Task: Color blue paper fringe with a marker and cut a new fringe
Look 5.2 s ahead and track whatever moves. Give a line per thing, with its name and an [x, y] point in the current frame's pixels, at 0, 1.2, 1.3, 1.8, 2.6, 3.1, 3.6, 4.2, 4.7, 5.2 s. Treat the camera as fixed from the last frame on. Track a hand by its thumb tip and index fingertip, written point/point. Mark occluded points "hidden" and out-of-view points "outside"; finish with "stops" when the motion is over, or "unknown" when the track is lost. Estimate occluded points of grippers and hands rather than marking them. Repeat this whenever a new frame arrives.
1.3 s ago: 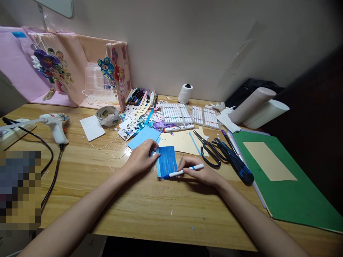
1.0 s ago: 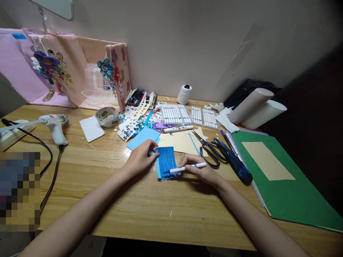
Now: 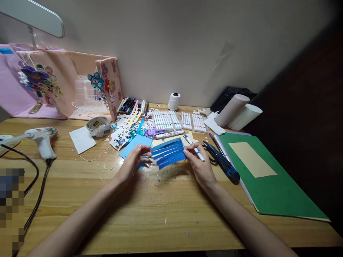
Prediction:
blue paper fringe: [168, 153] [162, 162] [162, 161] [155, 170] stops
white marker with blue tip: [195, 148] [185, 158] [185, 158] [180, 161] [182, 160] [180, 159] stops
left hand: [143, 144]/[151, 150] [148, 149]/[156, 156] [148, 149]/[160, 156] [160, 164]/[153, 155] [160, 173]/[165, 173] [160, 173]/[166, 172] [160, 173]/[167, 170] stops
right hand: [184, 151]/[191, 151] [175, 161]/[183, 162] [175, 160]/[184, 161] [170, 168]/[178, 168] [176, 159]/[177, 160] [174, 159]/[173, 159] stops

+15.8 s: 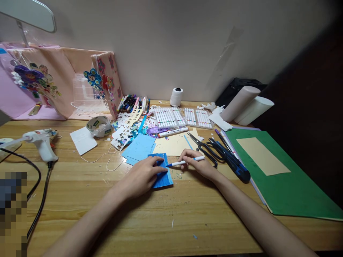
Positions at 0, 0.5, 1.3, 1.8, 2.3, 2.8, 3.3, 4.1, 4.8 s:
left hand: [157, 173]/[169, 172] [157, 175]/[169, 175] [157, 170]/[169, 167] [156, 170]/[169, 167] [156, 171]/[169, 167] [155, 170]/[168, 166] [156, 171]/[169, 166] [157, 170]/[169, 167] [165, 174]/[169, 168]
right hand: [181, 157]/[180, 161] [182, 158]/[181, 162] [182, 160]/[182, 165] [183, 157]/[183, 163] [183, 156]/[183, 161] [183, 157]/[183, 161] [184, 158]/[184, 163] [185, 156]/[185, 161] [188, 150]/[185, 155]

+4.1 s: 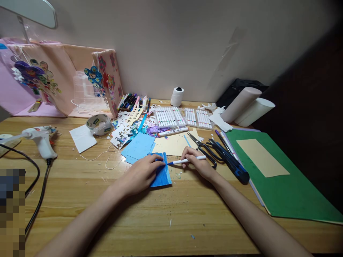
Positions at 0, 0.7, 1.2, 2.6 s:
white marker with blue tip: [187, 161] [189, 156] [188, 170] [189, 175]
left hand: [156, 169]/[168, 166] [164, 174]/[168, 167] [166, 180]/[168, 166] [166, 181]/[168, 167]
right hand: [185, 155]/[184, 161] [187, 150]/[185, 155] [179, 170]/[180, 170] [179, 178]/[183, 179]

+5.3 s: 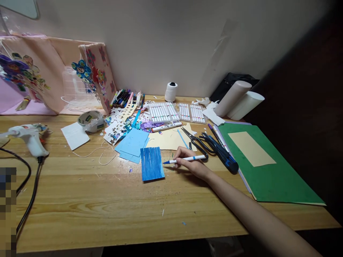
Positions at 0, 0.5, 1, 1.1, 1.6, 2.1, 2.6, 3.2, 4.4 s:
white marker with blue tip: [184, 159] [183, 159] [180, 159] [181, 159] [181, 160] [182, 162] [181, 161] [181, 165] [181, 165]
right hand: [174, 160]/[177, 161] [174, 159]/[176, 161] [172, 158]/[173, 159] [171, 158]/[173, 160] [172, 160]/[174, 161] [172, 162]/[175, 164] [172, 161]/[175, 165] [171, 166]/[174, 169] [173, 169]/[171, 169]

